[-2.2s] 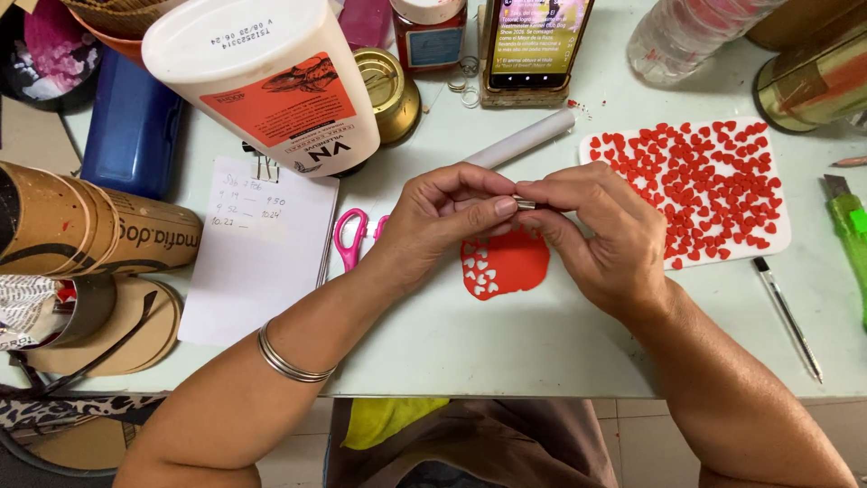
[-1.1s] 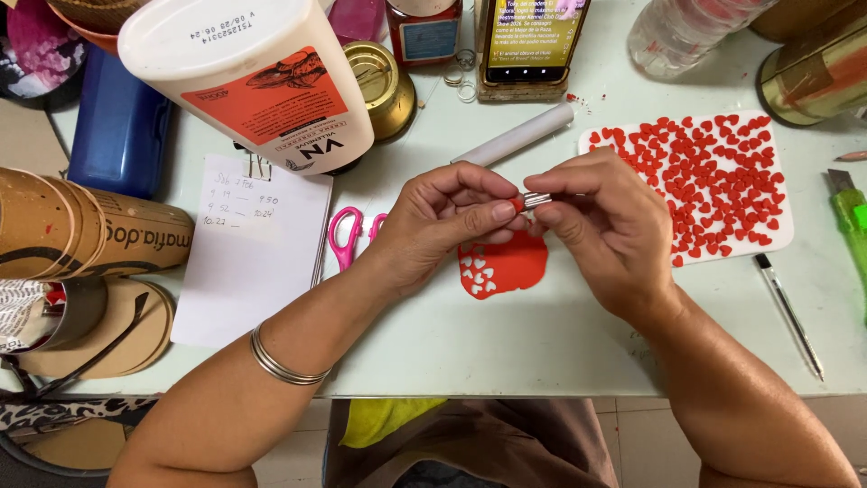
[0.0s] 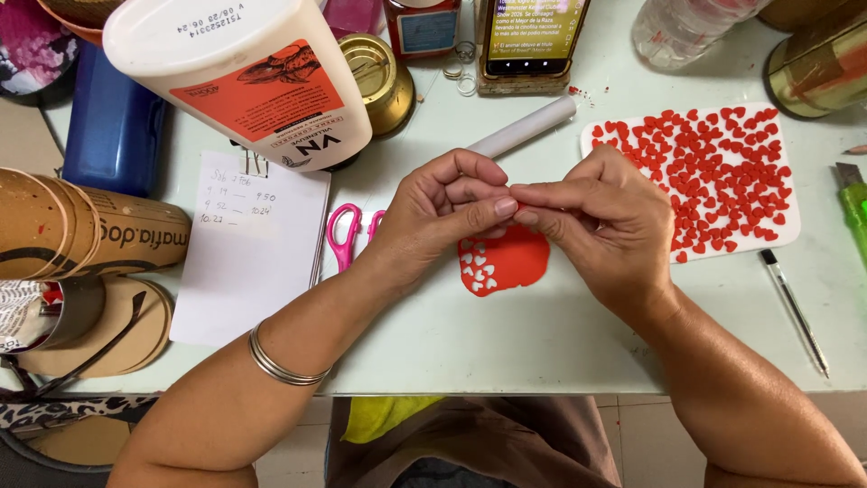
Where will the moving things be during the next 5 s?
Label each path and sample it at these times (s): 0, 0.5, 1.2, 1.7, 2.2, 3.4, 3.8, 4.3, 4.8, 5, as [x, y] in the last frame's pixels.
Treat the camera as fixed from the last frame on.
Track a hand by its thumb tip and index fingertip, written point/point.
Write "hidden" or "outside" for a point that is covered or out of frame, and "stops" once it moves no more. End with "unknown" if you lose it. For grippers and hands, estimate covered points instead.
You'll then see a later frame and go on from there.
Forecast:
small red clay heart: [516, 205] [522, 208] [523, 209] [521, 212] [521, 213] [530, 207] [529, 209] [663, 218] [723, 247] [727, 251]
left hand: [507, 208]/[500, 188] [508, 209]/[501, 188] [506, 215]/[500, 191] [506, 216]/[502, 194] [508, 217]/[502, 195] [521, 226]/[512, 202] [522, 228]/[515, 204] [515, 214]/[507, 198] stops
right hand: [519, 210]/[525, 188] [521, 210]/[529, 188] [528, 217]/[532, 192] [524, 220]/[530, 196] [522, 219]/[529, 196] [546, 209]/[533, 207] [548, 216]/[536, 214] [669, 213]/[690, 214] [718, 254]/[733, 249] [729, 253]/[741, 251]

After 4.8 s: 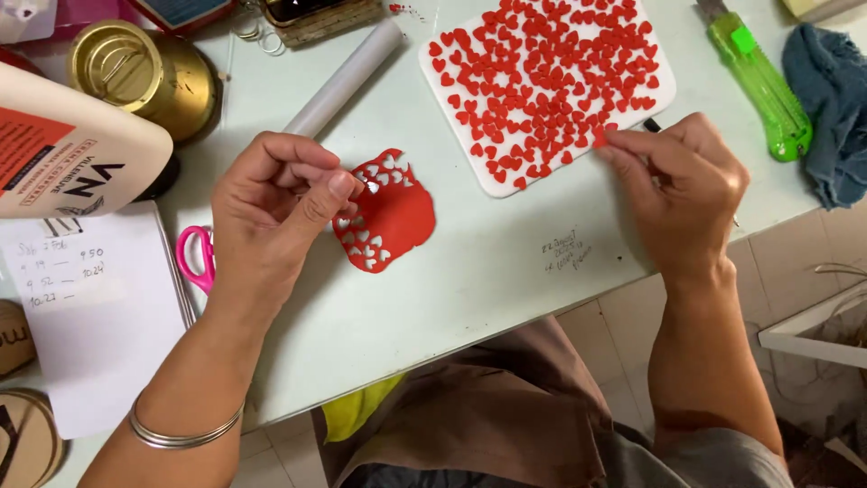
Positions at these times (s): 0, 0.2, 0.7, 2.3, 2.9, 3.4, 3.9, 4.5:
small metal heart cutter: hidden hidden hidden hidden hidden [390, 189] [410, 191] hidden
small red clay heart: [601, 137] [608, 138] [629, 119] hidden hidden hidden hidden hidden
left hand: [347, 179]/[332, 168] [349, 181]/[333, 170] [358, 185]/[339, 172] [367, 207]/[370, 202] [320, 174]/[314, 171] [324, 191]/[318, 177] [328, 192]/[321, 179] [337, 190]/[329, 178]
right hand: [600, 146]/[612, 135] [611, 141]/[620, 134] [635, 119]/[638, 114] outside [415, 204]/[416, 175] [405, 183]/[383, 178] [436, 174]/[431, 186] [456, 178]/[423, 205]

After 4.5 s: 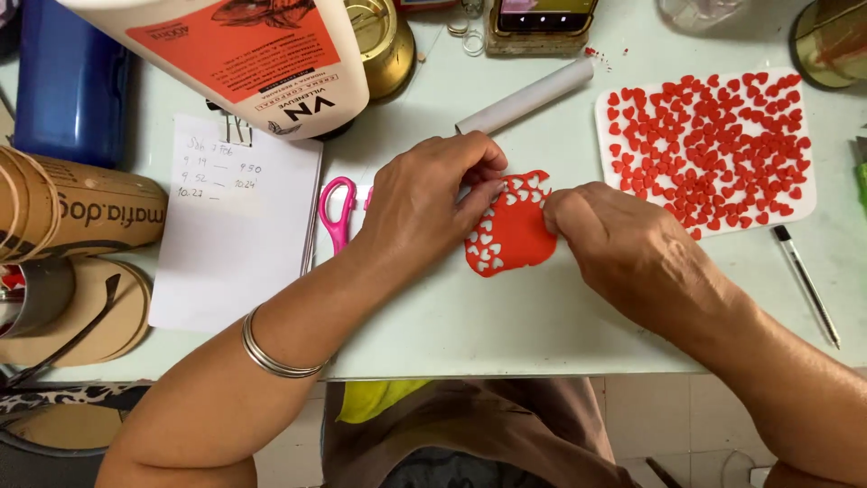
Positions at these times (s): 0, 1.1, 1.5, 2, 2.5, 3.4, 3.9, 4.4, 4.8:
small metal heart cutter: hidden [544, 188] [578, 172] [569, 167] [566, 174] [543, 209] [541, 216] [579, 354] hidden
left hand: [489, 188]/[492, 176] [533, 195]/[544, 173] [523, 178]/[527, 160] [511, 161]/[512, 149] [513, 169]/[516, 155] [514, 164]/[516, 155] [526, 186]/[528, 172] [554, 364]/[583, 334] [522, 344]/[492, 362]
right hand: [603, 216]/[567, 229] [542, 186]/[571, 177] [579, 172]/[590, 154] [582, 167]/[574, 161] [579, 176]/[571, 163] [560, 210]/[567, 199] [546, 222]/[569, 204] [671, 290]/[747, 267] [649, 324]/[712, 310]

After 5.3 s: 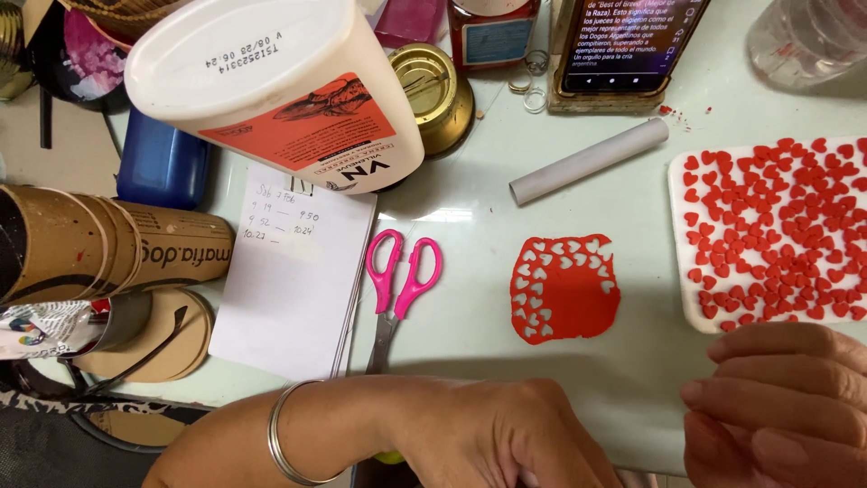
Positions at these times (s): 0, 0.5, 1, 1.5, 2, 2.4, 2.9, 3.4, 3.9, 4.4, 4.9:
small metal heart cutter: hidden hidden [627, 344] [658, 223] hidden hidden hidden hidden hidden hidden hidden
small red clay heart: hidden hidden hidden [615, 257] [612, 253] [604, 247] [652, 252] outside outside hidden hidden
left hand: outside [600, 357]/[606, 319] [599, 345]/[609, 316] [593, 278]/[594, 251] [571, 227]/[570, 207] [554, 241]/[578, 236] [582, 257]/[582, 232] [585, 270]/[585, 248] [575, 254]/[580, 247] [576, 265]/[572, 262] [578, 289]/[577, 246]
right hand: [694, 417]/[760, 440] [611, 360]/[633, 325] [628, 364]/[649, 340] [688, 228]/[664, 210] [712, 208]/[709, 209] [615, 250]/[606, 225] [650, 245]/[656, 229] outside outside [770, 131]/[752, 68] [749, 68]/[823, 128]

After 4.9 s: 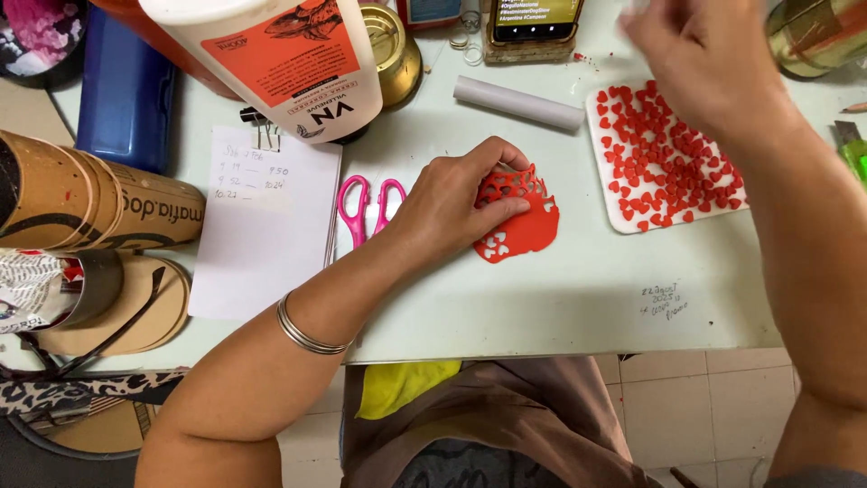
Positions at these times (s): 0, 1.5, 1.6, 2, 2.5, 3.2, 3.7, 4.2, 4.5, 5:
small metal heart cutter: hidden hidden hidden hidden [540, 206] [535, 202] [531, 199] [523, 200] [523, 199] [540, 193]
left hand: [524, 206]/[519, 169] [518, 196]/[518, 167] [518, 196]/[517, 167] [513, 196]/[511, 171] [510, 195]/[503, 171] [492, 180]/[494, 165] stops

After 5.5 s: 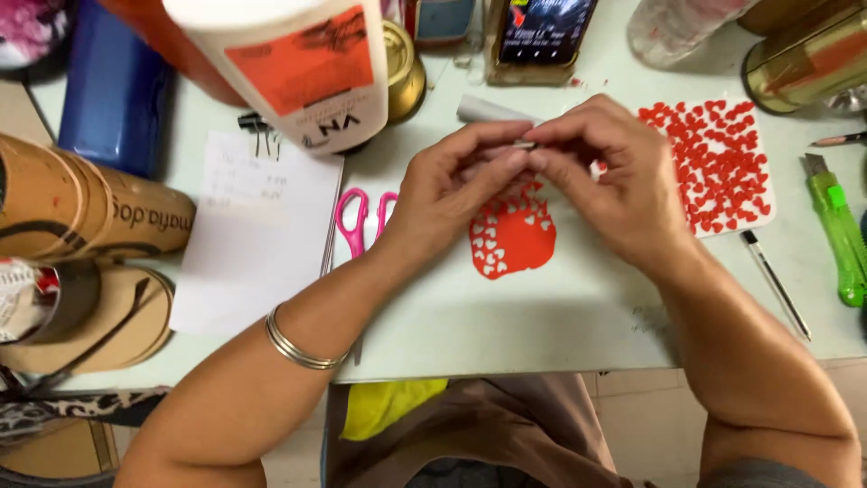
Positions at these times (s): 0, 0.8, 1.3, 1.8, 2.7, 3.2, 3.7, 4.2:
small metal heart cutter: [523, 144] hidden hidden [583, 250] [599, 131] hidden hidden hidden
small red clay heart: hidden hidden hidden hidden hidden [529, 166] [533, 174] [544, 175]
left hand: [519, 166]/[528, 134] [539, 408]/[552, 415] [518, 402]/[552, 417] [563, 269]/[569, 249] [519, 166]/[527, 147] [526, 169]/[513, 147] [529, 177]/[517, 158] [535, 184]/[529, 166]
right hand: [531, 158]/[532, 140] [759, 204]/[715, 192] [690, 207]/[666, 195] [589, 280]/[604, 213] [616, 127]/[589, 119] [538, 172]/[535, 150] [543, 178]/[534, 157] [549, 178]/[550, 163]

